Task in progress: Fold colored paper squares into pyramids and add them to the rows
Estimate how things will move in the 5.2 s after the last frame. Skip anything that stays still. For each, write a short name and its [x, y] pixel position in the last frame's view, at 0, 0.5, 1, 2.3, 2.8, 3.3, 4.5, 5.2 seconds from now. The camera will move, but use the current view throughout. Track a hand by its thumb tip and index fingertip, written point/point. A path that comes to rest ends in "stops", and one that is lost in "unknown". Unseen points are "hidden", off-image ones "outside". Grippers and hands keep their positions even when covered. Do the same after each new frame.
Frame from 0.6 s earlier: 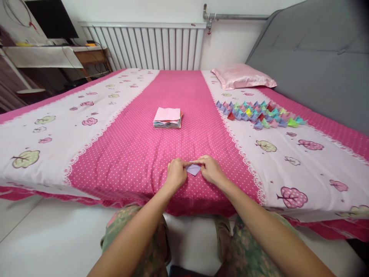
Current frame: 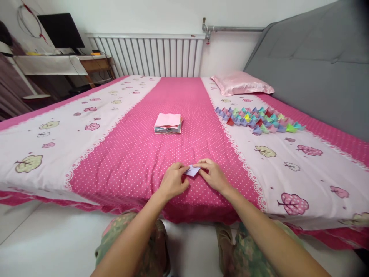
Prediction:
left hand: [187, 178]/[192, 168] [191, 173]/[192, 170] [188, 174]/[193, 171] [191, 172]/[192, 173] [191, 172]/[193, 173] [188, 174]/[191, 174] [189, 169]/[190, 170] [190, 174]/[191, 175]
right hand: [199, 169]/[191, 165] [193, 171]/[190, 166] [197, 170]/[194, 172] [195, 172]/[192, 171] [196, 173]/[194, 169] [193, 173]/[191, 173] [197, 169]/[192, 162] [198, 164]/[195, 160]

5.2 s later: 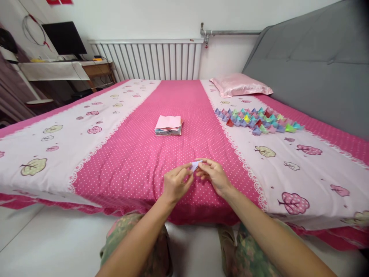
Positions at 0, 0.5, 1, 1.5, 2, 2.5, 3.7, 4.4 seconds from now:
lavender folded paper: [195, 165] [195, 165] [195, 164] [198, 165] [193, 170] [192, 167] [190, 172] [191, 166]
left hand: [191, 174]/[192, 175] [191, 174]/[193, 176] [191, 174]/[193, 177] [199, 178]/[199, 174] [193, 171]/[192, 161] [194, 170]/[191, 159] [190, 166]/[189, 170] [192, 170]/[192, 166]
right hand: [198, 164]/[196, 161] [199, 162]/[194, 160] [199, 164]/[194, 158] [197, 168]/[194, 161] [196, 170]/[190, 163] [193, 171]/[193, 158] [189, 175]/[197, 181] [190, 171]/[195, 178]

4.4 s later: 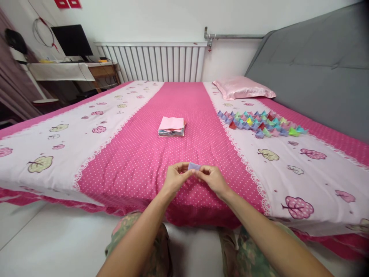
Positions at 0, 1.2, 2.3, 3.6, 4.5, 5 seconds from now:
lavender folded paper: [194, 167] [194, 168] [192, 169] [209, 130] [208, 133] [207, 133]
left hand: [196, 170]/[195, 167] [191, 169]/[194, 167] [190, 170]/[192, 169] [206, 130]/[208, 131] [201, 133]/[203, 133] [201, 132]/[203, 133]
right hand: [194, 172]/[199, 179] [196, 169]/[193, 168] [194, 168]/[191, 167] [211, 128]/[208, 130] [214, 133]/[211, 133] [211, 133]/[208, 133]

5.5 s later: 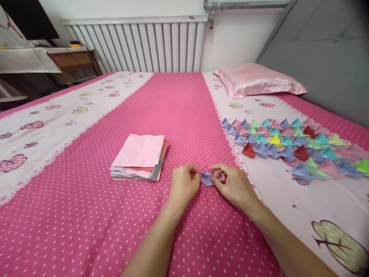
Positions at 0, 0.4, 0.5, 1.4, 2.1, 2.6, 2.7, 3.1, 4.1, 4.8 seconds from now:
left hand: [195, 175]/[200, 176] [197, 177]/[201, 177] [197, 177]/[201, 177] [202, 176]/[205, 173] [203, 176]/[203, 178] [203, 180]/[205, 180] [203, 181]/[206, 182] [202, 179]/[207, 180] [201, 177]/[207, 177] [199, 177]/[198, 177]
right hand: [215, 178]/[209, 171] [211, 176]/[206, 174] [210, 177]/[204, 172] [211, 176]/[205, 177] [212, 178]/[207, 175] [213, 181]/[210, 178] [216, 183]/[210, 179] [214, 180]/[208, 177] [210, 178]/[204, 175] [209, 178]/[206, 179]

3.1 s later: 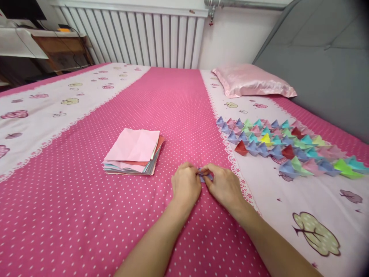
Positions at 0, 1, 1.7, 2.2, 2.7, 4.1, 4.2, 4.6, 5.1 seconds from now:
left hand: [196, 174]/[200, 176] [194, 172]/[201, 172] [192, 172]/[192, 172] [191, 172]/[191, 175] [195, 173]/[195, 177] [186, 181]/[193, 158] [187, 179]/[196, 163] [194, 172]/[199, 167] [191, 171]/[195, 167]
right hand: [207, 175]/[201, 172] [203, 174]/[198, 170] [202, 173]/[199, 174] [202, 174]/[200, 175] [208, 176]/[206, 177] [209, 184]/[204, 161] [207, 182]/[203, 163] [206, 177]/[196, 167] [202, 179]/[199, 165]

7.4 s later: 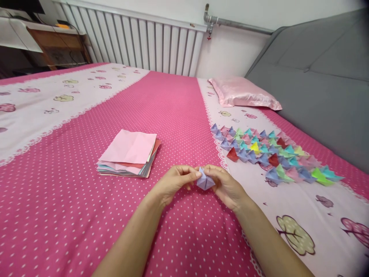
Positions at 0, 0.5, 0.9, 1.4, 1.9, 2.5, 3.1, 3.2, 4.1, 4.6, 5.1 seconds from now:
lavender folded paper: [205, 180] [202, 179] [202, 167] [198, 168] [196, 169] [194, 167] [195, 168] [195, 168] [216, 155] [192, 167] [193, 179]
left hand: [203, 174]/[201, 181] [202, 173]/[200, 181] [200, 172]/[199, 169] [182, 175]/[188, 171] [189, 178]/[195, 173] [193, 170]/[194, 172] [194, 172]/[193, 175] [194, 173]/[194, 176] [192, 165]/[191, 164] [187, 155]/[193, 153] [192, 159]/[207, 169]
right hand: [203, 170]/[208, 177] [203, 168]/[203, 174] [203, 168]/[201, 167] [210, 172]/[205, 163] [200, 171]/[200, 164] [205, 172]/[195, 166] [206, 178]/[201, 167] [204, 178]/[198, 169] [222, 162]/[220, 160] [194, 177]/[195, 175] [218, 178]/[204, 171]

